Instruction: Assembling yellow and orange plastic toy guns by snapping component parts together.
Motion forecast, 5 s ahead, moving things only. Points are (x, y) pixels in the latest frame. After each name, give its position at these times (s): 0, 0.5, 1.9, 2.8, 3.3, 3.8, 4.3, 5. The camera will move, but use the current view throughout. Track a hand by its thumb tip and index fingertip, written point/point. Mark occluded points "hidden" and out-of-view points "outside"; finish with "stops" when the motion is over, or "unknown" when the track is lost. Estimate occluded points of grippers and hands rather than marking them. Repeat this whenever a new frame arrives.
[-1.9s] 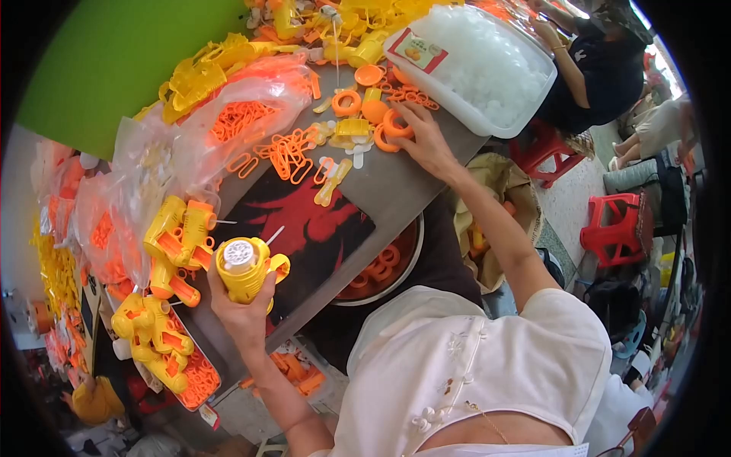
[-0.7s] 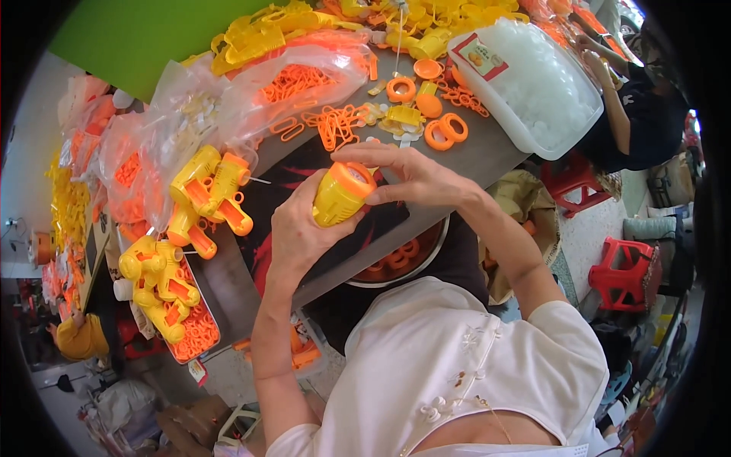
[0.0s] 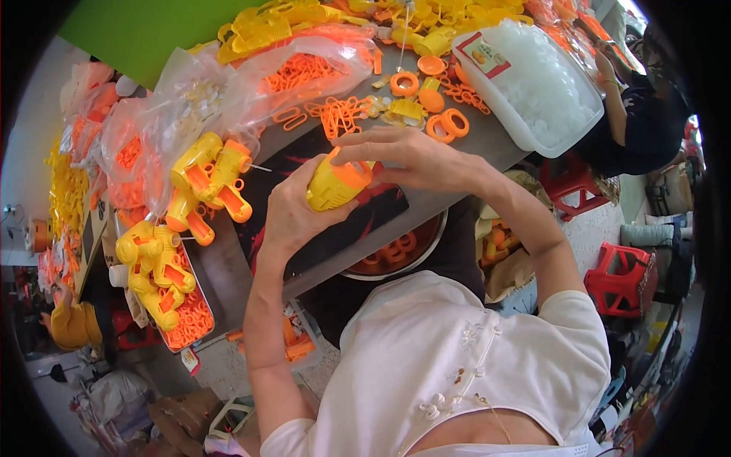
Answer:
yellow and orange toy gun: (335, 183) hidden (370, 211) (284, 231) (300, 171) (293, 183) (277, 196) (316, 185)
orange nozzle ring: (352, 168) (347, 165) (385, 197) (240, 202) (264, 147) (265, 170) (227, 185) hidden
right hand: (378, 182)/(337, 160) (375, 178)/(329, 160) (341, 154)/(333, 180) (377, 71)/(376, 65) (344, 187)/(337, 175) (328, 212)/(329, 198) (303, 233)/(291, 174) (428, 113)/(427, 93)

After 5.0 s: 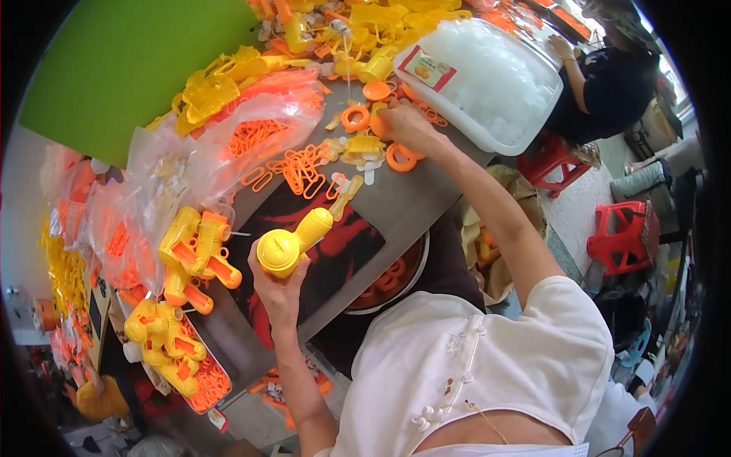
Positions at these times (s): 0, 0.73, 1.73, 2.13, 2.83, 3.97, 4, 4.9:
yellow and orange toy gun: (289, 246) (314, 255) (335, 257) (293, 260) stops
round orange end cap: (380, 123) (315, 238) hidden hidden hidden (284, 232) stops
yellow and orange toy gun: (180, 238) (180, 238) (180, 238) (180, 238) (187, 236) (213, 289) stops
clear plastic bag of orange caps: hidden hidden hidden (164, 203) (164, 203) (189, 204) (189, 204) (181, 201)
clear plastic bag of stickers: (167, 177) (167, 177) (167, 177) (167, 177) (167, 177) (163, 167) (163, 168) (148, 191)
left hand: (308, 260)/(265, 237) (339, 252)/(300, 228) (355, 260)/(322, 228) (289, 250)/(260, 236) (186, 242)/(169, 238) (172, 203)/(174, 201) (167, 201)/(169, 199) (212, 195)/(197, 191)
right hand: (388, 138)/(383, 118) (330, 261)/(302, 223) (303, 232)/(305, 235) (319, 241)/(303, 220) (303, 231)/(287, 217) (227, 177)/(228, 171) (225, 177)/(226, 171) (199, 168)/(178, 170)

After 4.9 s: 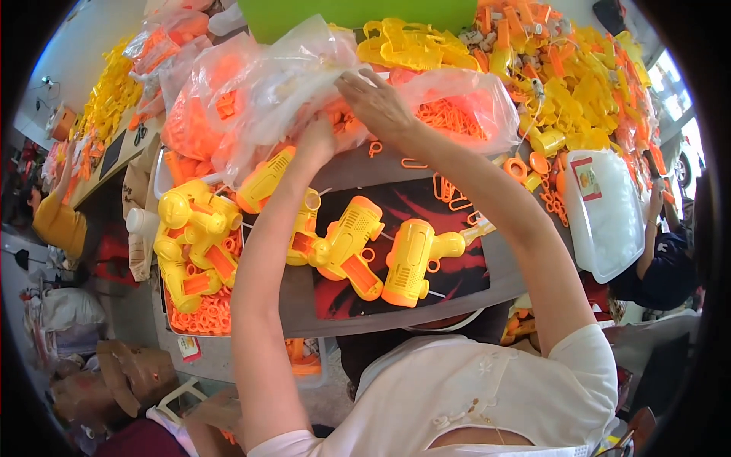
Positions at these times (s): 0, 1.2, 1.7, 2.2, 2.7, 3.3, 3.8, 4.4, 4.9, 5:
yellow and orange toy gun: (416, 259) (416, 259) (416, 259) (416, 259) (416, 259) (413, 247) (425, 256) (446, 276) (474, 283) (450, 293)
orange nozzle ring: (400, 299) (400, 299) (400, 299) (400, 299) (400, 299) (402, 300) (424, 309) (439, 273) (451, 241) (436, 252)
round orange end cap: (417, 225) (417, 225) (417, 225) (417, 225) (417, 225) (411, 209) (416, 220) (435, 253) (485, 315) (458, 333)
clear plastic bag of orange caps: (320, 117) (314, 127) (327, 125) (347, 126) (332, 131) stops
clear plastic bag of stickers: (297, 80) (300, 83) (315, 81) (324, 82) stops
handful of orange oval caps: hidden hidden (354, 154) (408, 195) stops
left hand: (343, 134)/(328, 119) (374, 127)/(359, 109) (365, 149)/(358, 131) (357, 137)/(349, 138) (402, 208)/(378, 180) (418, 262)/(385, 222) (425, 264)/(405, 230) (445, 292)/(422, 247) (452, 308)/(432, 245) (445, 283)/(425, 246)
right hand: (362, 103)/(341, 87) (369, 130)/(352, 111) (368, 138)/(358, 125) (419, 166)/(409, 151) (432, 218)/(436, 205) (459, 204)/(457, 192) (475, 233)/(467, 213) (472, 210)/(452, 228) (508, 270)/(498, 275) (493, 287)/(487, 285)

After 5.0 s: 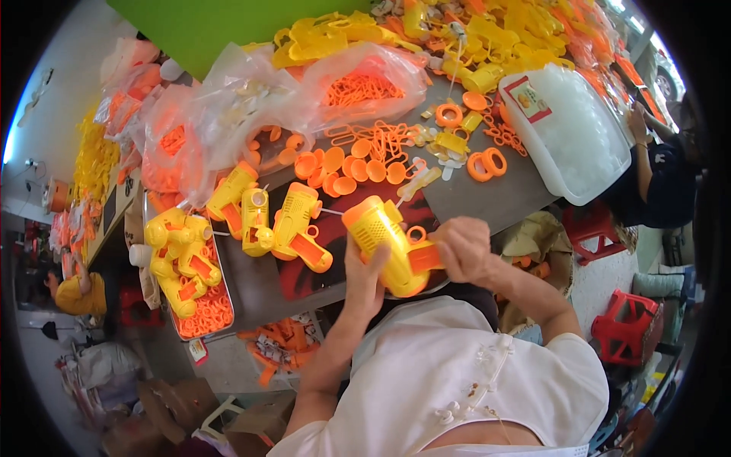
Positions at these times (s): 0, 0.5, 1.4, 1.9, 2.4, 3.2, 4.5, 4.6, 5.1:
yellow and orange toy gun: (389, 247) (371, 242) (368, 239) (367, 240) (361, 239) (379, 228) (360, 235) (374, 231) (376, 224)
orange nozzle ring: (362, 210) (348, 208) (350, 204) (349, 203) (344, 201) (359, 186) (355, 204) (382, 204) (405, 198)
round orange end cap: (413, 287) (380, 281) (376, 277) (373, 278) (365, 276) (386, 269) hidden hidden hidden
clear plastic bag of stickers: (240, 103) (240, 103) (243, 106) (255, 101) stops
orange oval cap: hidden (426, 253) (419, 254) (421, 255) (414, 254) (438, 242) (391, 288) (373, 290) (377, 278)
left hand: (380, 238)/(363, 210) (373, 227)/(354, 215) (372, 222)/(355, 213) (359, 220)/(348, 214) (353, 221)/(342, 212) (371, 213)/(355, 198) (379, 218)/(344, 189) (394, 226)/(365, 182) (364, 243)/(346, 213)
right hand: (438, 233)/(435, 232) (344, 151)/(342, 142) (278, 138)/(277, 130) (281, 158)/(260, 143) (472, 139)/(470, 134) (424, 190)/(415, 173) (402, 207)/(393, 197) (421, 183)/(419, 174) (426, 164)/(430, 156)

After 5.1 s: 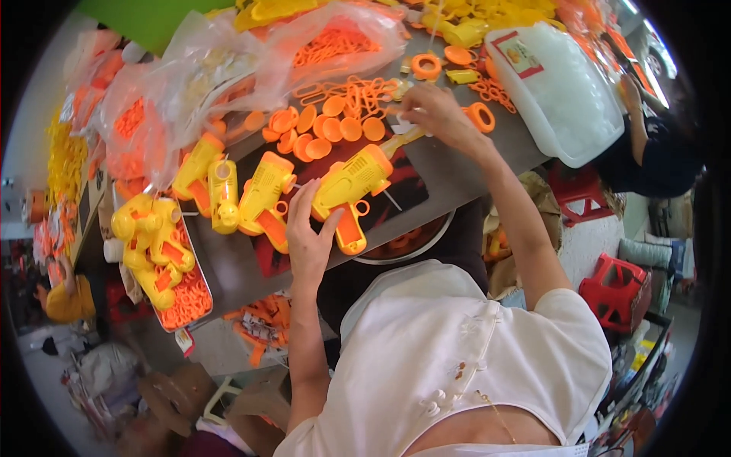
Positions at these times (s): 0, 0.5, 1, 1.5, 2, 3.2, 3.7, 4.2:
yellow and orange toy gun: (349, 190) (346, 208) (342, 218) (332, 196) (350, 189) (349, 194) stops
orange nozzle ring: (379, 159) (372, 161) (364, 163) (357, 165) (380, 159) hidden hidden hidden
orange oval cap: (356, 249) (362, 249) (358, 254) (343, 256) (358, 249) stops
yellow oblong sticker: hidden hidden hidden (385, 149) (399, 131) (337, 187) stops
left hand: (338, 212)/(316, 181) (343, 213)/(322, 183) (317, 202)/(312, 189) (304, 209)/(294, 195) (324, 201)/(310, 186) (338, 204)/(328, 193) stops
right hand: (401, 121)/(405, 113) (339, 191)/(342, 187) (333, 190)/(334, 184) (393, 145)/(398, 136) (414, 132)/(417, 130) (364, 184)/(358, 172) (352, 176)/(343, 156) (352, 192)/(342, 163)

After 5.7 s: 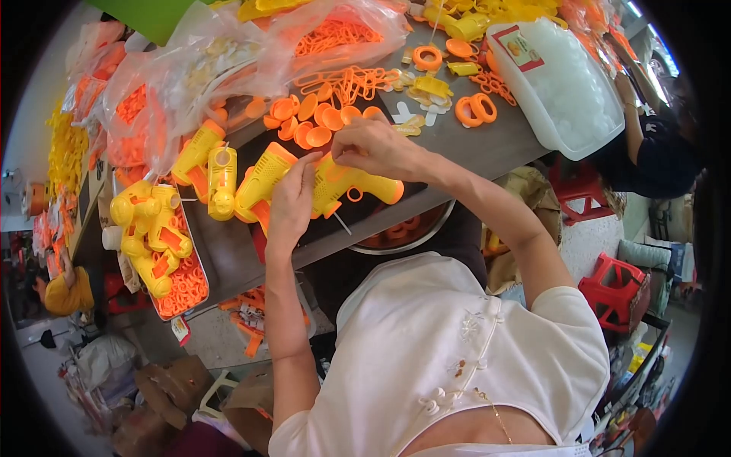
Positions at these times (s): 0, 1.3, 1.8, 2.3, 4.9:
yellow oblong sticker: hidden (401, 130) (382, 138) (347, 163) hidden
left hand: (316, 165)/(318, 158) (395, 140)/(391, 118) (333, 184)/(322, 169) (338, 183)/(327, 170) (269, 162)/(247, 139)
right hand: (342, 163)/(344, 160) (407, 135)/(412, 128) (396, 131)/(401, 137) (364, 148)/(378, 145) (542, 224)/(555, 223)

